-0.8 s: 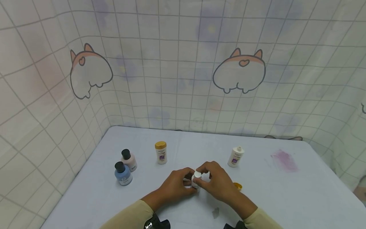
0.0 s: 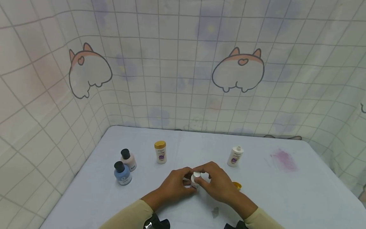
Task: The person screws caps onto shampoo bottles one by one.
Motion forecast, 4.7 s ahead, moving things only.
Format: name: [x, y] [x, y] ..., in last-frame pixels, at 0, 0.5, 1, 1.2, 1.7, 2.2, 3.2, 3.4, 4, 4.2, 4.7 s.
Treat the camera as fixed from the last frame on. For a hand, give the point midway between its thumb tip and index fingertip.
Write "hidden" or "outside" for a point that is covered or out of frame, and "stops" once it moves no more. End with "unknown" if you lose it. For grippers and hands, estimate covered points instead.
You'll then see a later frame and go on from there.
small white bottle: [194, 182] [194, 181] [195, 178] [194, 177] [192, 171] [191, 165] [190, 159] stops
white bottle cap: [197, 174] [197, 174] [197, 171] [196, 168] [194, 163] [192, 158] [191, 151] stops
left hand: [196, 180] [196, 180] [196, 176] [194, 175] [193, 169] [192, 164] [190, 157] [190, 156] [189, 156] [186, 159] [187, 167]
right hand: [193, 173] [193, 172] [200, 170] [202, 170] [205, 171] [209, 171] [212, 172] [214, 172] [216, 173] [218, 173] [224, 174]

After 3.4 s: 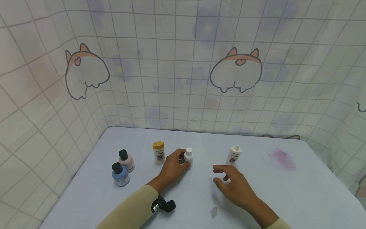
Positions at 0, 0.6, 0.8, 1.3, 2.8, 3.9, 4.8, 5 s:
left hand: [188, 157] [187, 157] [184, 159] [186, 168] [215, 167] [221, 162] [225, 158] [226, 158]
right hand: [212, 172] [215, 173] [217, 173] [222, 174] [230, 180] stops

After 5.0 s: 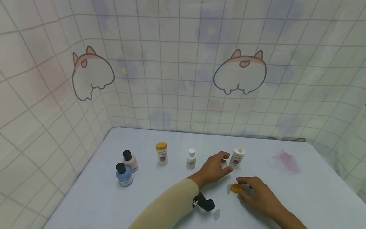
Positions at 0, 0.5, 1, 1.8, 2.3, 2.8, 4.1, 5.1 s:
white shampoo bottle with purple label: [237, 158] [237, 158] [237, 159] [238, 159] [237, 159] [237, 159] [230, 171] [229, 181]
golden yellow bottle cap: [236, 188] [237, 188] [236, 189] [236, 189] [238, 189] [238, 189] [244, 183] [245, 183]
left hand: [229, 160] [231, 159] [232, 158] [233, 157] [232, 157] [232, 157] [226, 169] [225, 177]

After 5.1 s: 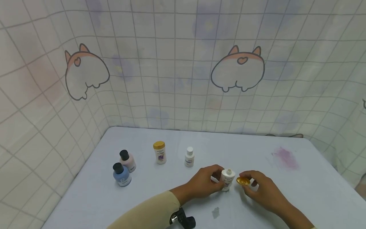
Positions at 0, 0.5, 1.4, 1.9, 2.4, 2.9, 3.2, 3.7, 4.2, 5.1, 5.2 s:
golden yellow bottle cap: [243, 181] [242, 182] [243, 180] [242, 179] [242, 178] [241, 176] [241, 174] [238, 174] [234, 173] [230, 174] [229, 174]
right hand: [239, 179] [238, 180] [238, 179] [237, 178] [237, 176] [237, 174] [238, 172] [237, 173] [232, 171] [227, 174] [226, 175]

